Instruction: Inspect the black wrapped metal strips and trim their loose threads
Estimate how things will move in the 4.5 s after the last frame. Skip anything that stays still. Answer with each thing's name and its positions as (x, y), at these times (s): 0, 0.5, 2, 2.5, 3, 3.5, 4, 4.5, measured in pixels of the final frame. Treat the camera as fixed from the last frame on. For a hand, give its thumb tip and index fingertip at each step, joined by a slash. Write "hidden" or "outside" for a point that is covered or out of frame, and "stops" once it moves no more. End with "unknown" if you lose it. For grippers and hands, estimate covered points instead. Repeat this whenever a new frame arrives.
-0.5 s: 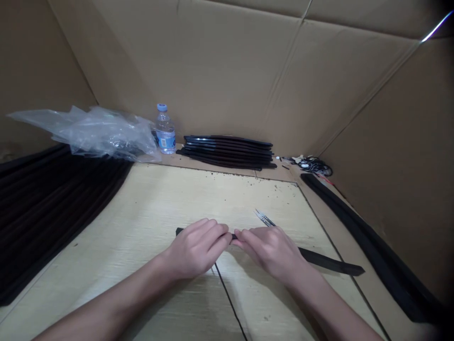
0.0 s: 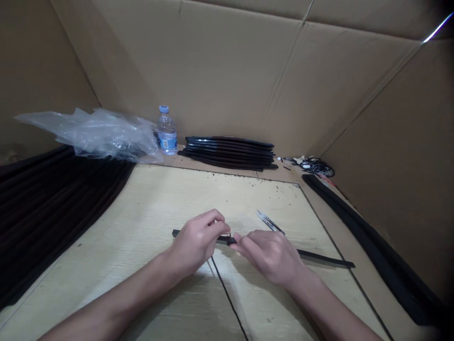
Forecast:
black wrapped metal strip: (261, 246) (257, 245) (244, 274) (269, 233) (304, 325) outside outside outside
thin black cord: (221, 280) (209, 276) (224, 275) (224, 294) outside outside outside outside
left hand: (220, 230)/(231, 234) (222, 229)/(222, 234) (241, 260)/(238, 262) (254, 253)/(246, 247) (309, 336)/(268, 334) outside outside outside
right hand: (237, 247)/(240, 243) (250, 248)/(233, 239) (255, 273)/(256, 258) (273, 242)/(281, 222) (319, 325)/(296, 271) outside/(283, 311) outside/(277, 337) outside

